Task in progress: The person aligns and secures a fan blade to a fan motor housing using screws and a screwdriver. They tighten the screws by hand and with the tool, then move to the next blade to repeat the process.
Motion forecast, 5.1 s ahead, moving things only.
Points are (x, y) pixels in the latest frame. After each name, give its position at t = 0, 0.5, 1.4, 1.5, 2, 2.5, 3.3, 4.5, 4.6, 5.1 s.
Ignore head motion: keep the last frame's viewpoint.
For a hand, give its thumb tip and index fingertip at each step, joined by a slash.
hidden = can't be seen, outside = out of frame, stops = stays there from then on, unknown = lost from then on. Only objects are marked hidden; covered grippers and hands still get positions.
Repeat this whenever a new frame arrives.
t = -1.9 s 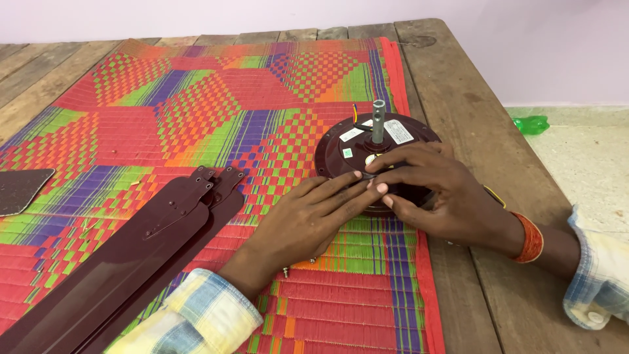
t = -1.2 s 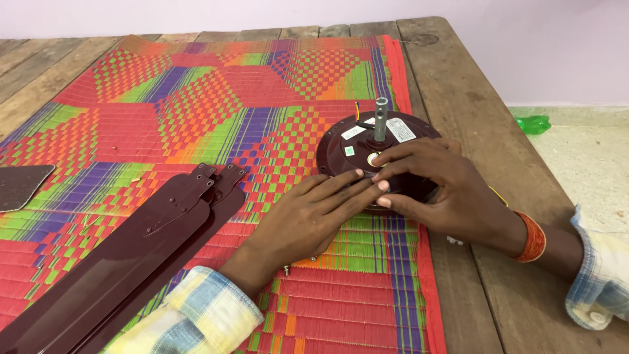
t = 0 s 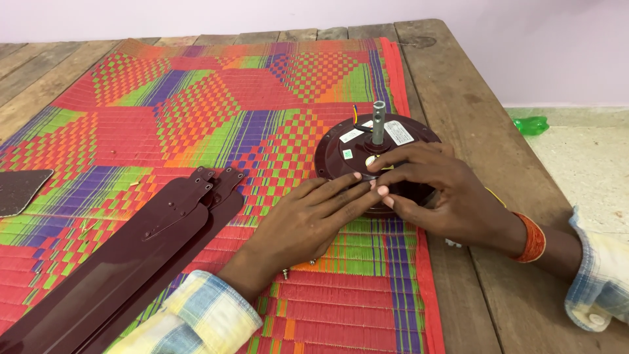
right hand: (387, 201)/(377, 186) (388, 203)/(379, 183) (388, 205)/(377, 190) (385, 208)/(377, 190) (387, 208)/(375, 193) (384, 210)/(378, 194) stops

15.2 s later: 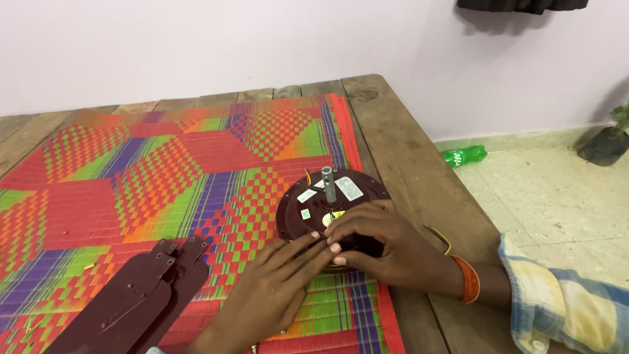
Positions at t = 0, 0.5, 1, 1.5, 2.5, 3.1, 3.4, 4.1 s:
small metal screw: hidden hidden hidden hidden (336, 245) (324, 244) (326, 239) (332, 248)
left hand: (302, 286)/(331, 247) (298, 279)/(326, 243) (301, 276)/(327, 241) (297, 274)/(324, 242) (300, 279)/(327, 245) stops
right hand: (337, 264)/(335, 247) (335, 259)/(327, 243) (335, 259)/(327, 242) (331, 259)/(324, 241) (337, 262)/(331, 246) (339, 259)/(327, 249) (340, 259)/(326, 248) (337, 255)/(337, 242)

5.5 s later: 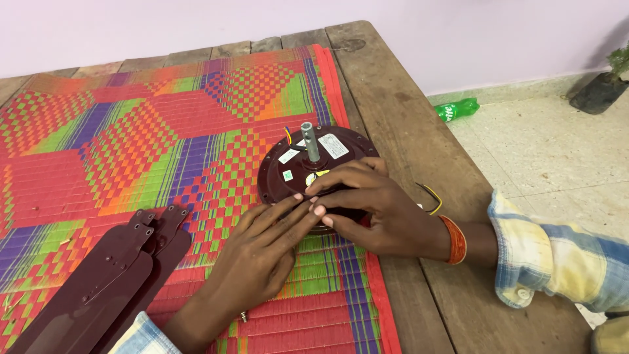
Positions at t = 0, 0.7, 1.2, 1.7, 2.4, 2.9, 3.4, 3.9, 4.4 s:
right hand: (327, 225)/(315, 213) (327, 222)/(316, 212) (325, 225)/(324, 203) (328, 222)/(316, 211) (323, 228)/(320, 206) (324, 231)/(320, 208) (328, 222)/(313, 213) (329, 223)/(318, 211) (330, 223)/(318, 209)

